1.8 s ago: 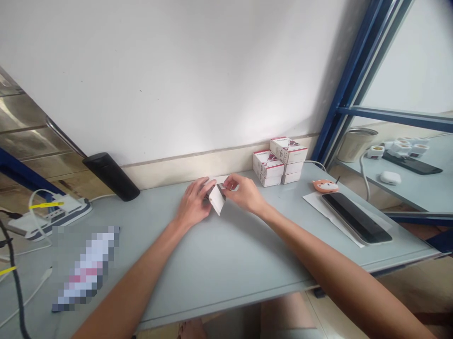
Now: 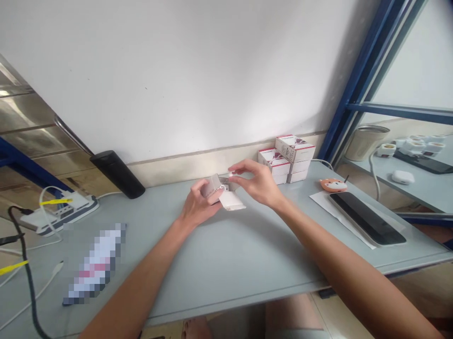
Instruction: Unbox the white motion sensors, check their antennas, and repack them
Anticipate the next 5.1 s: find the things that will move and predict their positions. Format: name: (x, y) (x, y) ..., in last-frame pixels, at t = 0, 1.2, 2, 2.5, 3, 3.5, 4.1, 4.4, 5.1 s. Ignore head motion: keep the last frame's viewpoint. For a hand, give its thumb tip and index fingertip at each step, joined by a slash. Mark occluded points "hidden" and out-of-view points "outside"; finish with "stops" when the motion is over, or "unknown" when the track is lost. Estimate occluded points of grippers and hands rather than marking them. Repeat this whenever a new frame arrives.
white and red detector box: (218, 192) (214, 194) (220, 195) (220, 196) (222, 187) (219, 183) (201, 181) (202, 179) (198, 180)
white and red detector box: (274, 162) (274, 162) (274, 162) (274, 162) (274, 162) (274, 162) (274, 162) (268, 162) (240, 180)
left hand: (216, 198)/(219, 191) (224, 191)/(201, 172) (231, 199)/(214, 176) (230, 197)/(213, 180) (228, 204)/(214, 171) (220, 199)/(218, 179) (208, 192)/(203, 180) (215, 193)/(220, 185) (220, 181)/(223, 180)
right hand: (232, 176)/(230, 171) (224, 183)/(220, 174) (229, 176)/(224, 175) (229, 174)/(223, 178) (230, 174)/(232, 170) (238, 177)/(236, 166) (266, 176)/(261, 162) (271, 174)/(265, 161) (260, 165)/(249, 170)

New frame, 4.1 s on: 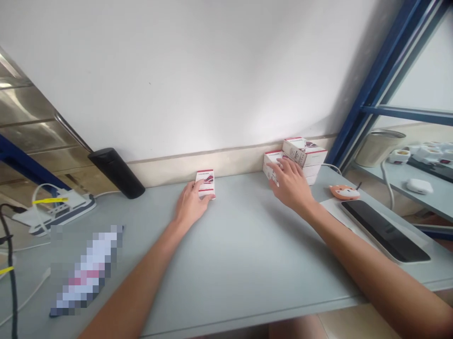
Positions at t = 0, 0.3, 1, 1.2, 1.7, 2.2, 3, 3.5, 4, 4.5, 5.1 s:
white and red detector box: (274, 164) (279, 166) (250, 185) (252, 184) (254, 185) (256, 182) (261, 178) (258, 187) (259, 187) (261, 185) (262, 173)
small white mounting plate: hidden hidden hidden hidden hidden hidden hidden hidden hidden (232, 194) (225, 201)
small white swivel mount: hidden hidden hidden hidden hidden hidden (224, 188) hidden hidden hidden (236, 205)
left hand: (212, 194)/(207, 182) (219, 196)/(224, 188) (226, 184)/(229, 182) (217, 179)/(226, 183) (215, 189)/(228, 185) (225, 190)/(229, 195) (224, 190)/(222, 183) (228, 198)/(233, 191) (227, 208)/(243, 198) (226, 205)/(237, 190) (235, 197)/(235, 188)
right hand: (274, 180)/(269, 166) (279, 178)/(273, 164) (269, 169)/(257, 173) (271, 168)/(258, 175) (270, 173)/(260, 177) (276, 168)/(264, 175) (285, 163)/(270, 169) (277, 165)/(265, 170) (280, 163)/(267, 169) stops

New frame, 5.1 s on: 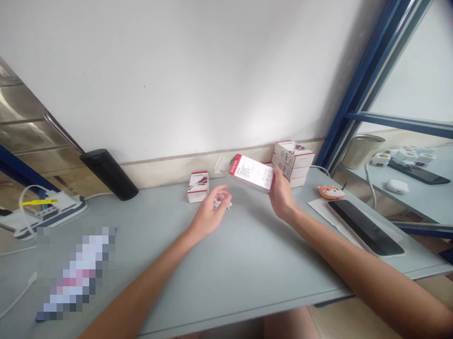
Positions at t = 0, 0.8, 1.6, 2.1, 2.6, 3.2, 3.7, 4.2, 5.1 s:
white and red detector box: (252, 173) (241, 206) (240, 207) (239, 201) (243, 197) (215, 184) (218, 186) (226, 178) (234, 181)
white motion sensor: hidden hidden hidden hidden hidden (268, 169) (260, 188) (260, 189) (250, 190)
clear plastic bag: hidden hidden hidden hidden hidden (266, 170) (260, 186) (259, 186) (251, 188)
left hand: (228, 197)/(228, 188) (240, 214)/(234, 191) (241, 216)/(232, 193) (242, 215)/(246, 203) (240, 215)/(246, 191) (219, 198)/(198, 164) (220, 201)/(202, 172) (221, 194)/(229, 174) (240, 197)/(241, 194)
right hand: (272, 166)/(260, 170) (257, 182)/(249, 172) (252, 186)/(244, 187) (245, 186)/(245, 189) (250, 179)/(250, 183) (286, 152)/(283, 159) (267, 167)/(267, 171) (265, 169)/(265, 172) (264, 169)/(261, 173)

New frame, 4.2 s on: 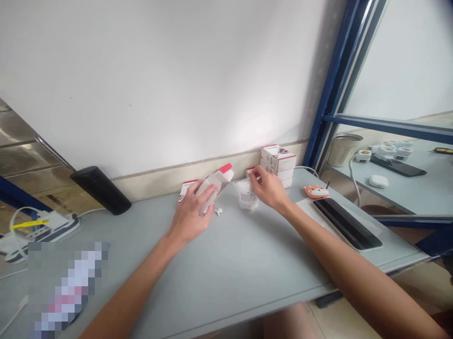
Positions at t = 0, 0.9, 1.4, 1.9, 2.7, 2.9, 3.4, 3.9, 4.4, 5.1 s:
white motion sensor: (247, 195) (237, 197) (228, 201) (229, 214) (218, 218) (218, 218) (218, 219) (223, 223) (224, 226) (216, 220)
clear plastic bag: (246, 192) (238, 194) (229, 197) (231, 197) hidden hidden hidden hidden hidden hidden
left hand: (210, 203)/(214, 184) (227, 205)/(229, 202) (227, 213)/(229, 204) (221, 211)/(233, 210) (212, 207)/(229, 209) (211, 207)/(227, 211) (212, 213)/(227, 213) (215, 215)/(230, 222) (215, 219)/(230, 224) (209, 215)/(226, 216)
right hand: (251, 175)/(251, 178) (249, 175)/(248, 180) (234, 183)/(239, 188) (234, 185)/(239, 185) (228, 171)/(234, 167) (235, 176)/(233, 173) (224, 192)/(226, 200) (254, 156)/(258, 168) (268, 148)/(269, 156) (228, 192)/(226, 202)

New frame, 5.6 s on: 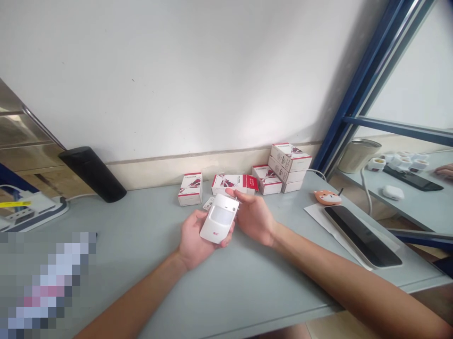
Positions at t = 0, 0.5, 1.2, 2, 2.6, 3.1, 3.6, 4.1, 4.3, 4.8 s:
white motion sensor: (219, 218) (207, 206) (212, 211) (219, 213) (223, 216) (221, 217) (221, 209) (229, 209) (233, 207) (233, 208)
clear plastic bag: hidden hidden (237, 178) (236, 179) (232, 183) (226, 188) (224, 179) (229, 189) (233, 196) (232, 207)
left hand: (212, 212)/(230, 217) (200, 204)/(218, 201) (208, 208)/(220, 207) (211, 208)/(225, 200) (215, 209)/(223, 197) (215, 207)/(224, 204) (219, 203)/(220, 198) (228, 214)/(228, 199) (233, 221)/(230, 211) (234, 218)/(231, 210)
right hand: (233, 191)/(224, 194) (237, 169)/(236, 167) (257, 171)/(254, 172) (257, 177)/(251, 172) (237, 189)/(231, 188) (231, 194)/(229, 192) (229, 199)/(228, 201) (239, 213)/(236, 205) (241, 220)/(239, 207) (242, 233)/(236, 218)

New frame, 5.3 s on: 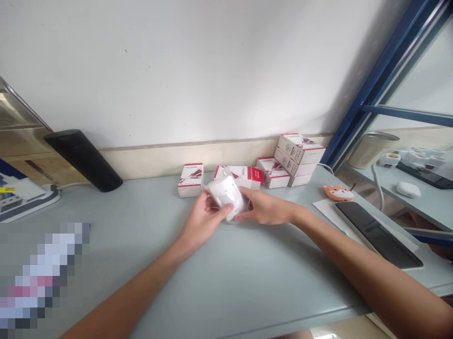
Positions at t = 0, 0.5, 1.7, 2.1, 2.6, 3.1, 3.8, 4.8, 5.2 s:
white and red detector box: (240, 176) (240, 176) (240, 176) (240, 176) (240, 176) (240, 176) (228, 179) (216, 224) (181, 198)
white motion sensor: (226, 195) (214, 186) (225, 194) (221, 181) (211, 197) (232, 186) (287, 142) (221, 188) hidden
clear plastic bag: (226, 192) (212, 186) (226, 192) (221, 181) (211, 195) (232, 184) (285, 142) (221, 186) hidden
left hand: (232, 202)/(224, 188) (214, 187)/(215, 182) (209, 186)/(210, 183) (207, 186)/(213, 187) (202, 179)/(214, 185) (226, 176)/(229, 173) (233, 160)/(239, 160) (208, 196)/(224, 195) (161, 173)/(191, 172)
right hand: (236, 221)/(228, 203) (232, 186)/(229, 182) (248, 181)/(242, 184) (243, 183)/(236, 177) (223, 215)/(214, 198) (232, 206)/(231, 164) (261, 163)/(310, 126) (225, 221)/(212, 191) (230, 205)/(222, 193)

